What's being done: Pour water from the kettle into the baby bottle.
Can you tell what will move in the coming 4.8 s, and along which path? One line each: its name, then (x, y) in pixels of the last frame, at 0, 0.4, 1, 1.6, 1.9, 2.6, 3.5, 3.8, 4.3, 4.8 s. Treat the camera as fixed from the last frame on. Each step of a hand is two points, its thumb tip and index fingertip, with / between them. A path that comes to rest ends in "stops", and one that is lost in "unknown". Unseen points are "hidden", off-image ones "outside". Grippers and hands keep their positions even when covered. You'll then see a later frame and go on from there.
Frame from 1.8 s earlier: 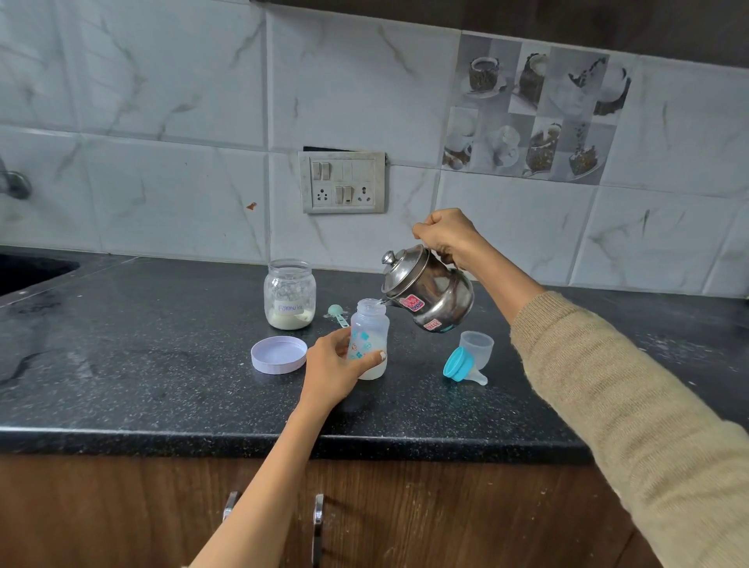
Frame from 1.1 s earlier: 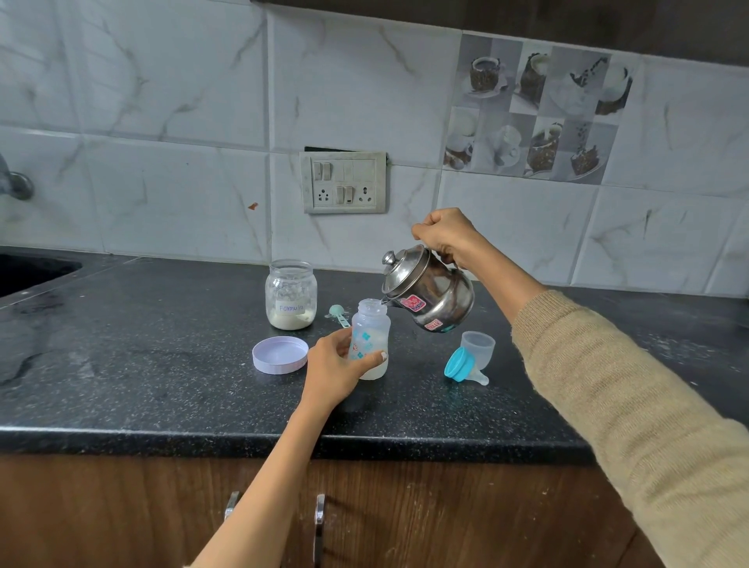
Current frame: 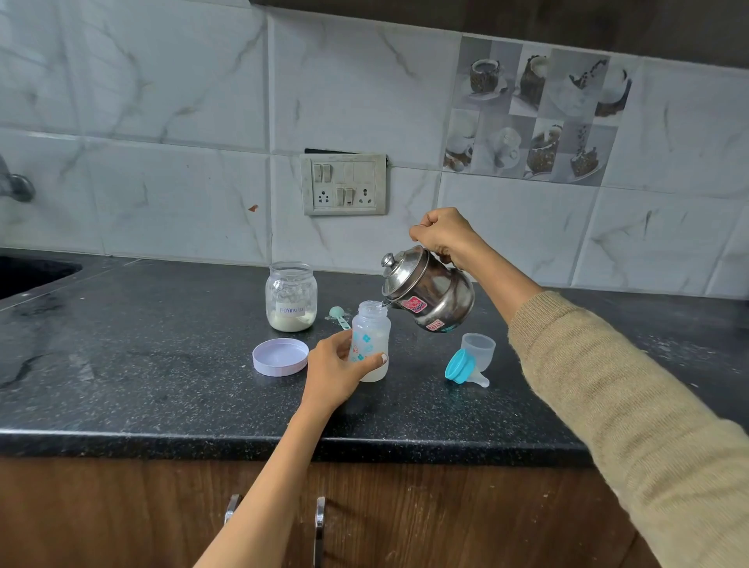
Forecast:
steel kettle with lid: (429, 290) (430, 290) (430, 290) (429, 289) (429, 291) (428, 299) (426, 295) (427, 300) (425, 296) (414, 300)
right hand: (416, 235)/(421, 235) (414, 233)/(420, 236) (414, 233)/(420, 235) (414, 235)/(420, 235) (416, 234)/(423, 235) (426, 245)/(434, 247) (422, 237)/(428, 240) (427, 247)/(434, 247) (450, 253)/(456, 256) (447, 265)/(451, 270)

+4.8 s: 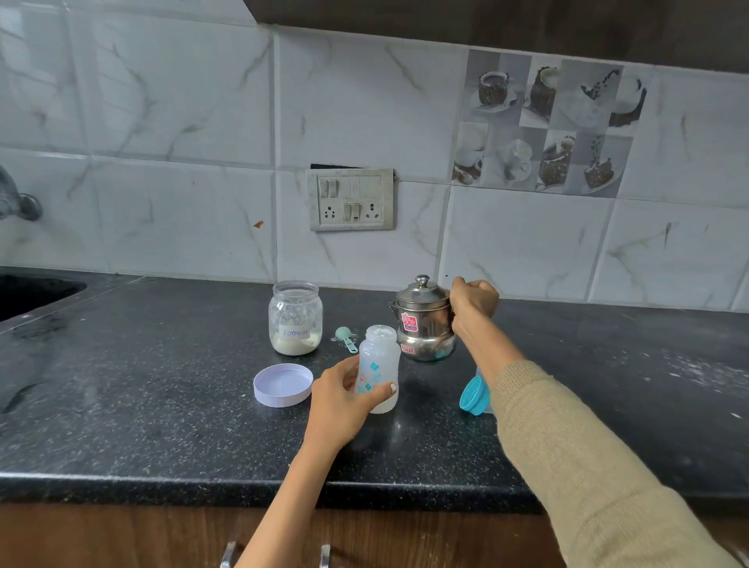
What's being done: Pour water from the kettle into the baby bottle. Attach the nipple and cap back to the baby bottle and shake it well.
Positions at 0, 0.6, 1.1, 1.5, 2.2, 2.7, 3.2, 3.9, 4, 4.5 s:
steel kettle with lid: (425, 322) (413, 321) (412, 320) (412, 321) (419, 345) stops
bottle nipple with teal ring: (475, 396) (475, 396) (475, 396) (475, 396) (475, 396) (475, 396) (478, 392) (434, 334) (412, 328) (378, 334)
right hand: (460, 284)/(464, 290) (452, 293)/(451, 299) (452, 298)/(450, 304) (443, 292)/(431, 304) (399, 288)/(400, 296) (452, 405)/(464, 368) (459, 402)/(471, 364) (421, 362)/(415, 307) (411, 358)/(394, 304) (407, 342)/(360, 328)

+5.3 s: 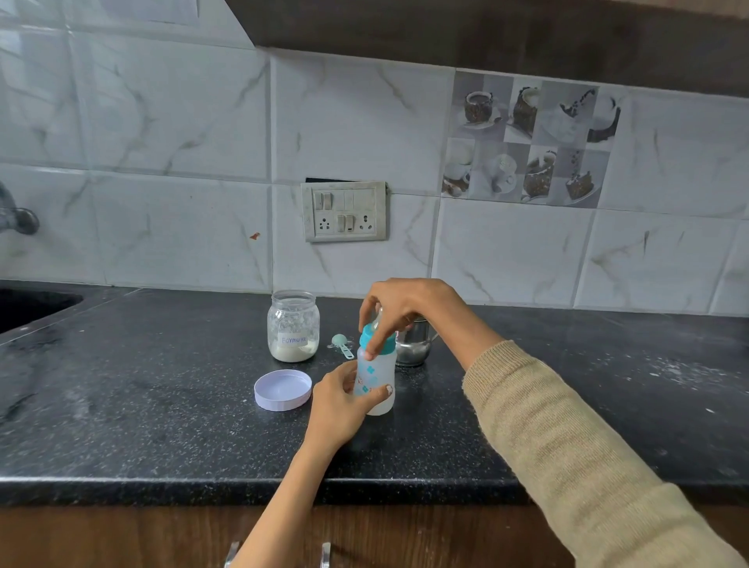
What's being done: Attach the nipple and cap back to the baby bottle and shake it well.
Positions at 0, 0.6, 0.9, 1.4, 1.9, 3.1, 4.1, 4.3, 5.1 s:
clear plastic bottle cap: (455, 395) (455, 395) (455, 395) (455, 395) (455, 395) (455, 395) (460, 412) (443, 371) (384, 309)
right hand: (361, 354)/(362, 330) (387, 343)/(359, 329) (387, 347)/(357, 334) (356, 343)/(378, 333) (385, 349)/(368, 329) (356, 340)/(380, 338) (440, 425)/(425, 391) (416, 379)/(408, 371) (359, 315)/(365, 282)

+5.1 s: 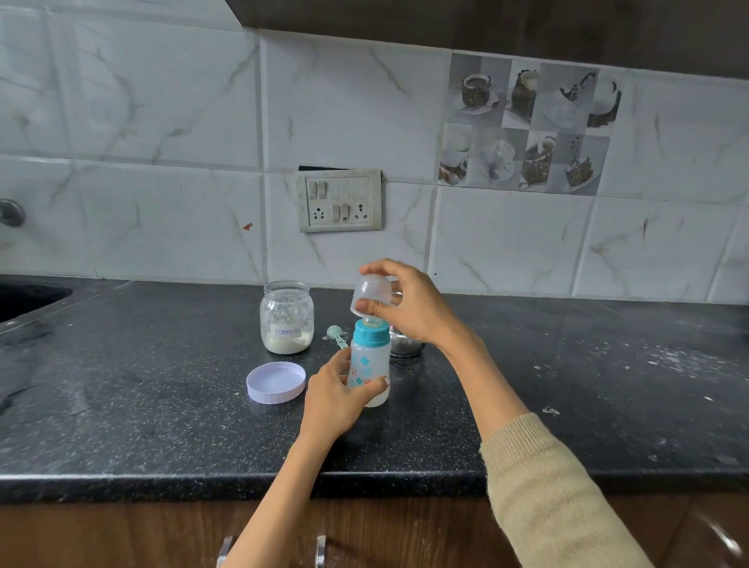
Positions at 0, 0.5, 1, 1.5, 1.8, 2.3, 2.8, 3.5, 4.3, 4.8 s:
baby bottle: (370, 368) (369, 367) (369, 368) (364, 368) (366, 359) (381, 360) (375, 355) (376, 338) (381, 328) (377, 350)
bottle nipple with teal ring: (372, 330) (372, 330) (372, 330) (374, 333) (367, 333) (388, 322) (380, 316) (391, 298) (402, 290) (377, 306)
clear plastic bottle cap: (372, 296) (371, 314) (370, 317) (369, 314) (368, 312) (391, 305) (381, 298) (397, 279) (413, 273) (377, 285)
left hand: (386, 380)/(366, 349) (387, 379)/(366, 350) (387, 380)/(368, 352) (382, 381)/(375, 358) (367, 383)/(372, 359) (343, 392)/(348, 355) (331, 399)/(351, 360) stops
right hand: (352, 305)/(359, 271) (357, 323)/(357, 290) (359, 324)/(360, 287) (356, 321)/(370, 288) (348, 362)/(369, 292) (359, 350)/(388, 284) (359, 343)/(381, 281) (361, 324)/(388, 264) (372, 315)/(401, 260) (363, 326)/(378, 268)

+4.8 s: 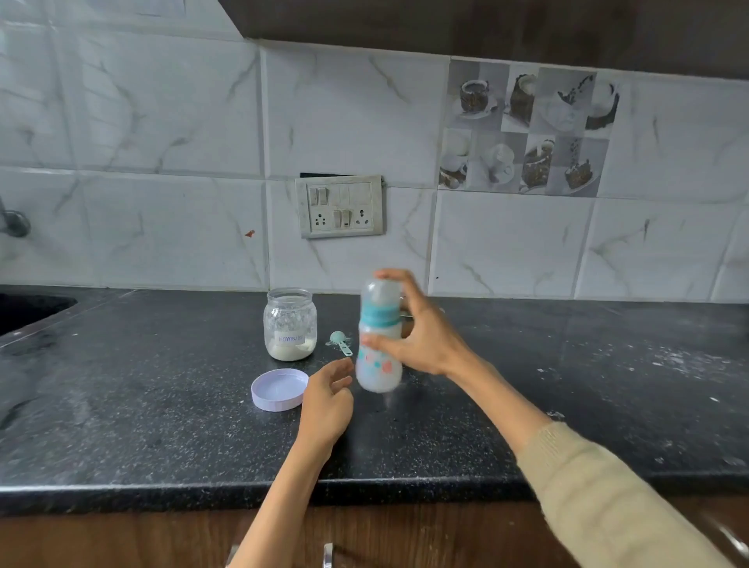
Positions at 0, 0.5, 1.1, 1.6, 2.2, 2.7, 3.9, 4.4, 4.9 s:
baby bottle: (380, 356) (386, 355) (383, 344) (380, 363) (382, 359) (386, 338) (397, 318) (382, 360) (380, 355)
bottle nipple with teal ring: (380, 313) (393, 314) (397, 302) (377, 319) (380, 316) (400, 297) (419, 278) (386, 321) (386, 314)
clear plastic bottle cap: (382, 295) (397, 298) (404, 285) (376, 299) (380, 296) (408, 281) (429, 261) (388, 301) (388, 295)
left hand: (337, 400)/(353, 362) (335, 398)/(349, 359) (336, 397)/(351, 360) (335, 399)/(352, 361) (339, 393)/(352, 359) (339, 393)/(351, 359) (345, 391)/(353, 358) (394, 394)/(370, 361) (394, 388)/(369, 362)
right hand: (366, 333)/(380, 274) (372, 333)/(390, 278) (374, 322)/(394, 269) (363, 337)/(376, 278) (367, 331)/(379, 273) (379, 319)/(400, 266) (389, 309)/(411, 249) (370, 345)/(404, 277) (370, 356)/(373, 328)

